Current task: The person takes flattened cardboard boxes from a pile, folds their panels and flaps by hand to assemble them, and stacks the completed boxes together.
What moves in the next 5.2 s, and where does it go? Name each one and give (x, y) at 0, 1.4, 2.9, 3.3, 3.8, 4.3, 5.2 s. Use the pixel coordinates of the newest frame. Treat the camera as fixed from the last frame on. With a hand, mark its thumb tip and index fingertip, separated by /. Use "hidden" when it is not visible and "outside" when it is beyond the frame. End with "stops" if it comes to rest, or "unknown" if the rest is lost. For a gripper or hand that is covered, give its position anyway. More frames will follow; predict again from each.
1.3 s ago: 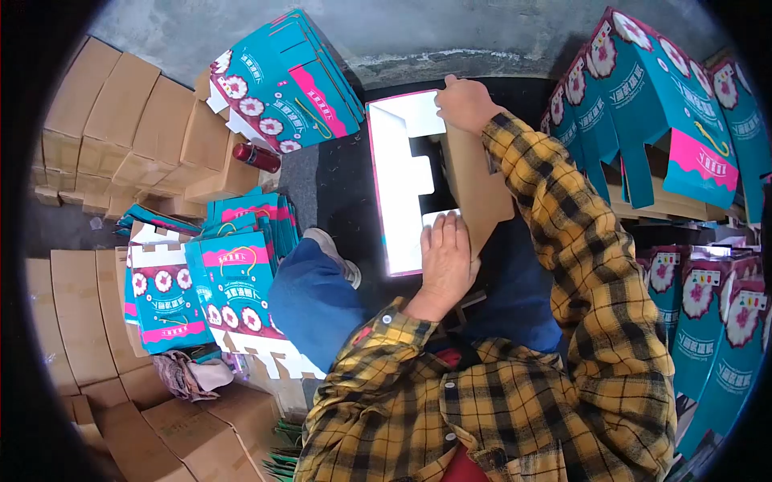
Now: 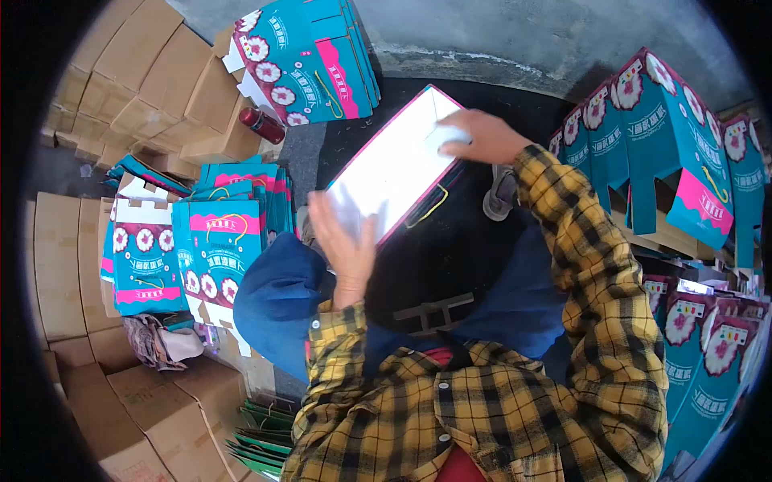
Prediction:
teal and pink cardboard gift box: (394, 169) (403, 184) (425, 209) (426, 208) (434, 208) (421, 164) (724, 161)
left hand: (365, 213)/(324, 193) (333, 231)/(343, 230) (351, 230)/(351, 221) (386, 242)/(362, 226) (354, 232)/(366, 236) (362, 217)/(355, 208) (699, 189)/(701, 129)
right hand: (448, 146)/(446, 120) (477, 123)/(469, 146) (476, 182)/(486, 147) (473, 166)/(485, 162) (480, 184)/(489, 159) (481, 135)/(493, 120) (752, 238)/(752, 237)

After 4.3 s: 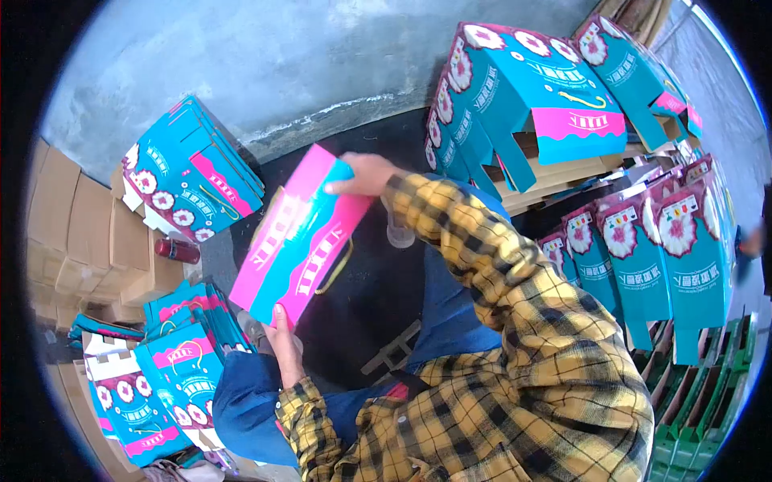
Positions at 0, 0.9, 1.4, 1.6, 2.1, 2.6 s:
teal and pink cardboard gift box: (302, 237) (574, 73) (584, 79) stops
left hand: (276, 303)/(271, 297) (549, 117)/(518, 63) (540, 155)/(540, 102) (473, 246)/(479, 197) (437, 307)/(404, 276) (428, 312)/(396, 279)
right hand: (330, 191)/(341, 170) (648, 118)/(649, 116) (634, 165)/(655, 160) (564, 218)/(579, 195) (424, 289)/(411, 261) (414, 288)/(399, 261)

